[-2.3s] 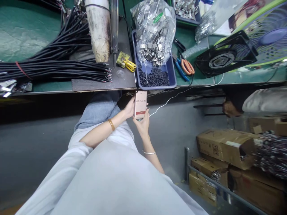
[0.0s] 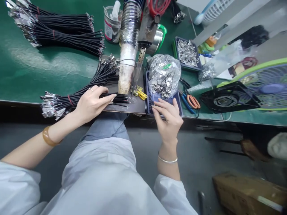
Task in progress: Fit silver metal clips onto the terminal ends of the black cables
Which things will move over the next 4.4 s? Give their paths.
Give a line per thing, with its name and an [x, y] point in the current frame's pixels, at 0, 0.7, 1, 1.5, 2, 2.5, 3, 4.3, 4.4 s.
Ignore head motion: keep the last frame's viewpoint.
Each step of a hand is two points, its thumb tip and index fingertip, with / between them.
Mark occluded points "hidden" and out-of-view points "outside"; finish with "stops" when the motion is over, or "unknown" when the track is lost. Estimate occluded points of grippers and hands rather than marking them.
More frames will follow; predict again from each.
green spool of solder wire: [157, 39] [157, 39] [157, 39] [159, 41] [161, 39] [163, 36] [157, 40] stops
bundle of black cables with red band: [83, 97] [80, 91] stops
left hand: [109, 100]/[115, 96] [111, 101]/[112, 99] [102, 108]/[105, 108] [79, 128]/[84, 130] [81, 127]/[85, 130] [80, 128]/[84, 130] [81, 127]/[85, 128] [112, 99]/[114, 100] [112, 96]/[114, 99]
right hand: [153, 109]/[150, 111] [170, 94]/[167, 98] [155, 48]/[163, 47] [151, 47]/[157, 43] unknown

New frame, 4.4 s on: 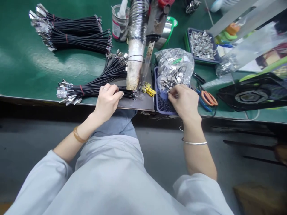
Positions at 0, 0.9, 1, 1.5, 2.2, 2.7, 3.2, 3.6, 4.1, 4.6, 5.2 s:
single black cable: [122, 94] [126, 109] [125, 109] [125, 109] [126, 105] [126, 102] [126, 102] [127, 102] [128, 102] [128, 100] [128, 102]
silver metal connector: hidden [169, 101] [155, 105] [138, 103] [143, 100] [141, 96] [140, 96] [140, 97] [142, 98] stops
left hand: [120, 93]/[122, 96] [136, 109]/[137, 111] [136, 108]/[136, 111] [136, 108]/[135, 112] [137, 105]/[136, 108] [137, 100]/[138, 103] [139, 99]/[139, 102] [138, 100]/[140, 103] [137, 100]/[139, 103] [138, 97]/[141, 101] [139, 101]/[139, 102]
right hand: [170, 94]/[169, 96] [168, 99]/[170, 105] [157, 106]/[157, 109] [138, 108]/[136, 109] [148, 104]/[146, 105] [141, 101]/[139, 104] [139, 101]/[138, 104] [141, 100]/[140, 104] [142, 101]/[142, 104] [141, 99]/[140, 102] [142, 101]/[142, 104]

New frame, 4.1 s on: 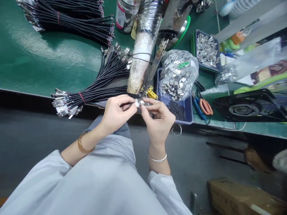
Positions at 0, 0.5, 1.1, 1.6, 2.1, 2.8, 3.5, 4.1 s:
single black cable: [127, 105] [127, 103] [127, 106] [125, 106] [126, 106] [127, 107] [117, 113] [126, 113]
silver metal connector: [142, 103] [143, 101] [143, 103] [140, 103] [140, 101] [141, 104] [136, 117] [141, 108]
left hand: [136, 105]/[139, 108] [138, 102]/[141, 106] [139, 105]/[139, 107] [136, 106]/[135, 105] [136, 104]/[137, 105] [134, 107]/[137, 108] [130, 117]/[128, 118] [133, 112]/[131, 118]
right hand: [142, 106]/[142, 109] [142, 103]/[141, 107] [143, 106]/[143, 110] [140, 106]/[141, 109] [140, 104]/[140, 107] [141, 107]/[142, 112] [160, 114]/[155, 117] [162, 95]/[161, 95]

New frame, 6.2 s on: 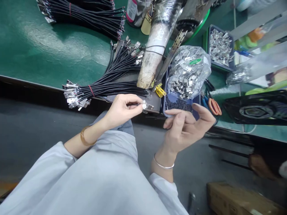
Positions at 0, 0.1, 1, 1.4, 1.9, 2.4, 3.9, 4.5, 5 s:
single black cable: [132, 105] [133, 103] [136, 101] [135, 102] [126, 108] [123, 87] hidden hidden hidden
silver metal connector: [150, 107] [150, 105] [152, 98] [150, 100] [138, 103] hidden hidden hidden hidden
silver metal connector: hidden hidden hidden hidden hidden [182, 96] [148, 104] [154, 105] [152, 100]
left hand: [145, 106]/[146, 109] [145, 104]/[146, 107] [145, 96]/[149, 100] [144, 100]/[147, 104] [138, 107]/[139, 107] [126, 91]/[125, 95] [146, 109]/[140, 117] [148, 108]/[146, 110] [149, 103]/[147, 107]
right hand: [178, 112]/[183, 106] [171, 110]/[174, 107] [152, 98]/[151, 102] [151, 102]/[149, 107] unknown

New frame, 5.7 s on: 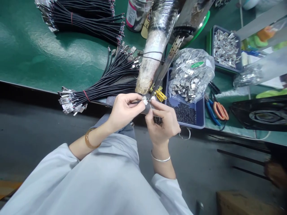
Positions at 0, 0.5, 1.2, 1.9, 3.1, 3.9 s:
single black cable: [134, 103] [134, 105] [134, 102] [135, 104] [134, 109] [131, 123]
silver metal connector: [152, 99] [151, 102] [151, 102] [151, 103] [150, 107] [146, 123]
left hand: [149, 103]/[148, 106] [146, 106]/[148, 109] [148, 103]/[149, 106] [148, 106]/[147, 105] [144, 108]/[145, 110] [137, 123]/[140, 127]
right hand: [150, 108]/[147, 113] [151, 110]/[148, 115] [151, 106]/[150, 109] [151, 107]/[150, 110] [154, 108]/[154, 111] [155, 119]/[153, 122]

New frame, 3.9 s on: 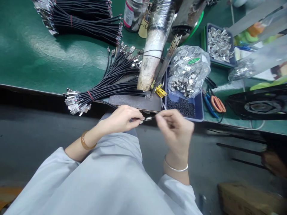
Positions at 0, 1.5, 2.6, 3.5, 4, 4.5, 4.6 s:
single black cable: [134, 120] [135, 107] [135, 113] [138, 108] [139, 103] stops
silver metal connector: [148, 119] [150, 100] [149, 111] [151, 104] [153, 100] stops
left hand: [140, 120]/[143, 123] [145, 109]/[142, 109] [144, 114]/[144, 119] [146, 104]/[147, 111] [145, 100]/[149, 104] stops
right hand: [157, 114]/[156, 117] [151, 103]/[146, 108] [148, 110]/[152, 121] [153, 107]/[151, 111] [154, 103]/[154, 107] stops

